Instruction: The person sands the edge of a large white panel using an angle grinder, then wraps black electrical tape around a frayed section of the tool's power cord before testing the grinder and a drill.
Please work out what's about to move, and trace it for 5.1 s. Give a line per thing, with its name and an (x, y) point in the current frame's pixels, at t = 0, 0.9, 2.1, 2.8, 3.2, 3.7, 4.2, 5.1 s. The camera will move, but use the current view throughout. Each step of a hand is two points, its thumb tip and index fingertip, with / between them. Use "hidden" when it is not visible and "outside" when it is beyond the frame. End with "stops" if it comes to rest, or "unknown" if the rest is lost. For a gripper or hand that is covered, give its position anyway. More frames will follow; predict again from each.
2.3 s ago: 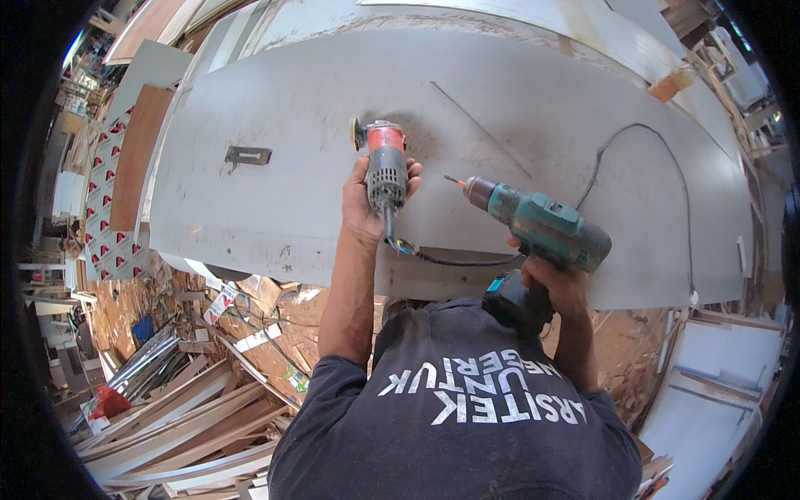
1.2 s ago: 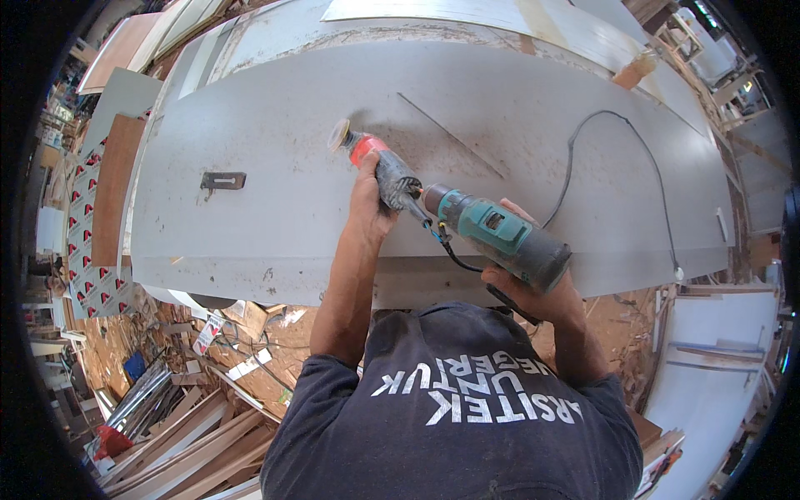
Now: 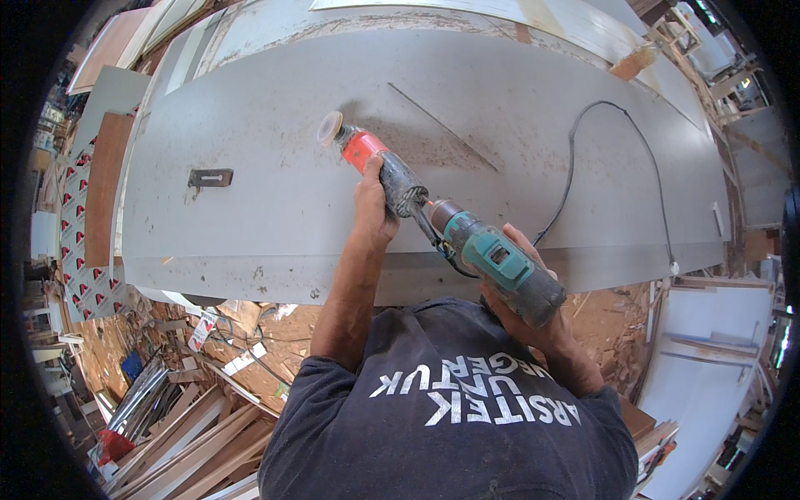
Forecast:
red angle grinder: (364, 151) (380, 164) (390, 174) (390, 174) (390, 174) (390, 174) (376, 158) (336, 146)
teal cordless drill: (495, 259) (549, 247) (531, 301) (525, 303) (557, 187) (580, 169) stops
black grinder rear cover: (400, 187) (414, 217) (411, 224) (411, 224) (411, 224) (411, 224) (386, 208) (389, 217)
left hand: (375, 155)/(391, 162) (388, 174)/(391, 172) (507, 211)/(491, 187) (490, 209)/(473, 194) (433, 172)/(432, 158) (330, 208)/(333, 208) (398, 161)/(390, 168) (359, 141)/(335, 159)
right hand: (489, 286)/(509, 228) (523, 288)/(527, 266) (489, 300)/(503, 250) (499, 273)/(508, 241) (517, 194)/(531, 175) (553, 170)/(559, 158) (394, 228)/(424, 192) (413, 231)/(427, 227)

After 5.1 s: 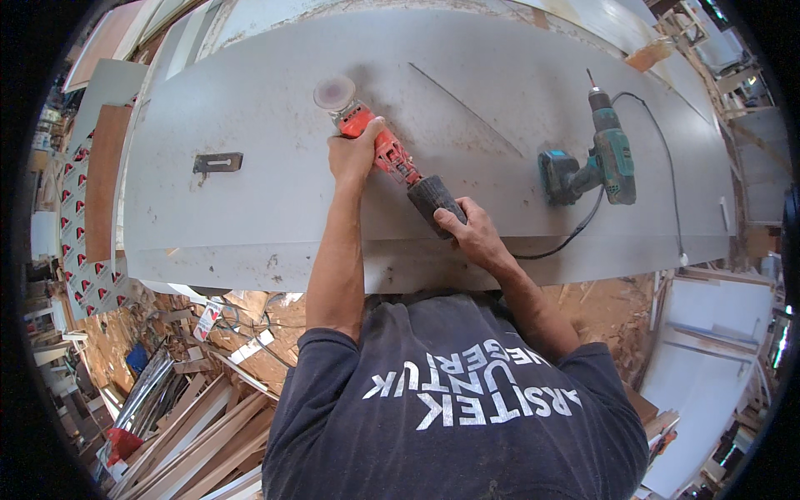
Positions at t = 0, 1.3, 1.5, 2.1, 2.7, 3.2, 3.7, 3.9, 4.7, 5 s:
red angle grinder: (364, 126) (375, 139) stops
black grinder rear cover: (436, 204) (439, 205) (440, 202) (442, 193) (440, 184) (437, 189) (435, 188) (434, 187) (433, 187) (437, 192)
left hand: (380, 122)/(352, 141) (408, 180)/(426, 186) (410, 179)/(425, 185) (421, 177)/(435, 187) (420, 173)/(431, 181) (422, 174)/(432, 183) (420, 176)/(432, 183) (421, 176)/(432, 184) (420, 175)/(433, 183) (427, 177)/(435, 184)
right hand: (439, 216)/(451, 211) (454, 222)/(454, 211) (452, 223)/(456, 211) (455, 222)/(459, 221) (469, 223)/(466, 209) (457, 218)/(457, 210) (460, 208)/(459, 208) (456, 211)/(460, 204) (464, 226)/(466, 213) (458, 221)/(456, 206)

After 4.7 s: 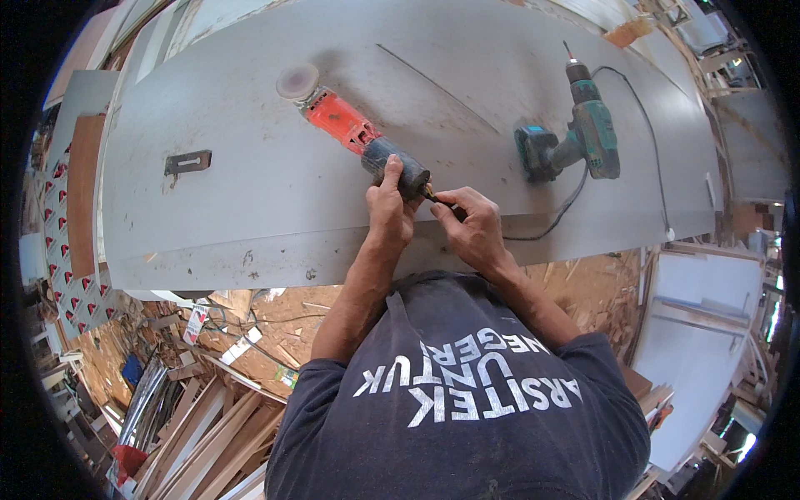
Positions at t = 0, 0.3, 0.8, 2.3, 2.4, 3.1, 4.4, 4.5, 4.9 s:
black grinder rear cover: (398, 167) (400, 169) (399, 168) (397, 165) (397, 165) (396, 164) (411, 174) (411, 173) (421, 177)
left hand: (391, 158)/(405, 165) (399, 159)/(408, 166) (395, 157)/(406, 164) (395, 156)/(407, 164) (395, 156)/(407, 164) (389, 157)/(410, 163) (413, 166)/(419, 172) (411, 166)/(423, 173) (423, 172)/(433, 178)
right hand: (439, 208)/(440, 194) (433, 202)/(430, 187) (440, 196)/(443, 192) (435, 197)/(438, 194) (435, 197)/(438, 194) (443, 197)/(446, 196) (445, 207)/(447, 198) (448, 208)/(450, 200) (458, 215)/(461, 208)

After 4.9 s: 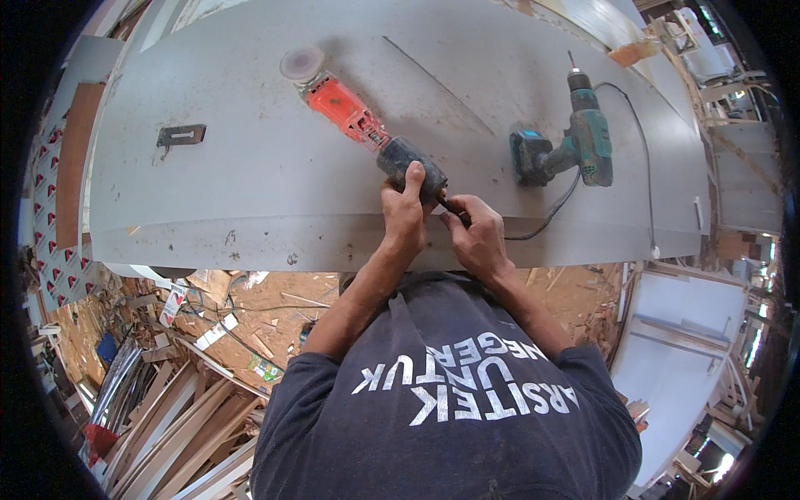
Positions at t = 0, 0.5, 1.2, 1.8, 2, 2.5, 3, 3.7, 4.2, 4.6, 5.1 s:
red angle grinder: (340, 105) (339, 104) (345, 114) (350, 115) (340, 106) (325, 100) stops
black grinder rear cover: (412, 169) (463, 205) (489, 224) (482, 192) (509, 196) stops
black power cord: (561, 203) (567, 205) (573, 211) (566, 191) (564, 187) stops
left hand: (415, 165)/(424, 172) (473, 207)/(447, 201) (411, 180)/(418, 177) (380, 127)/(390, 149) (373, 115)/(380, 140) (354, 109)/(365, 132) (353, 110)/(365, 134) (361, 116)/(366, 139) (381, 153)/(369, 150) stops
right hand: (447, 211)/(450, 204) (463, 235)/(487, 199) (495, 244)/(508, 212) (472, 202)/(485, 160) (424, 174)/(428, 158) (403, 166)/(407, 158) (416, 173)/(420, 171) (429, 164)/(426, 173) (424, 168)/(421, 171) (430, 152)/(431, 171) (430, 173)/(431, 163)

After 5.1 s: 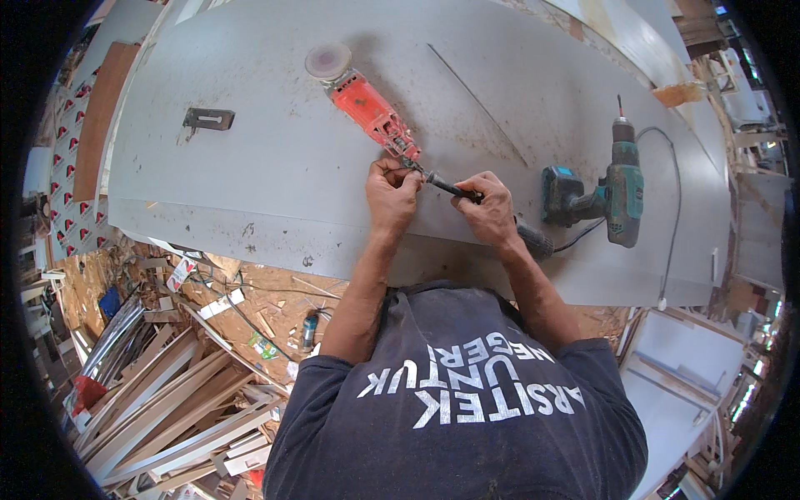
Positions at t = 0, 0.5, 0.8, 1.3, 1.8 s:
black power cord: (584, 232) (580, 232) (580, 231) (577, 233) (460, 245)
left hand: (416, 172)/(402, 165) (413, 174)/(404, 164) (414, 180)/(404, 168) (419, 188)/(400, 181) (412, 191)/(395, 177)
right hand: (457, 196)/(459, 186) (451, 206)/(450, 195) (448, 203)/(447, 198) (421, 174)/(425, 179) (426, 161)/(426, 165)

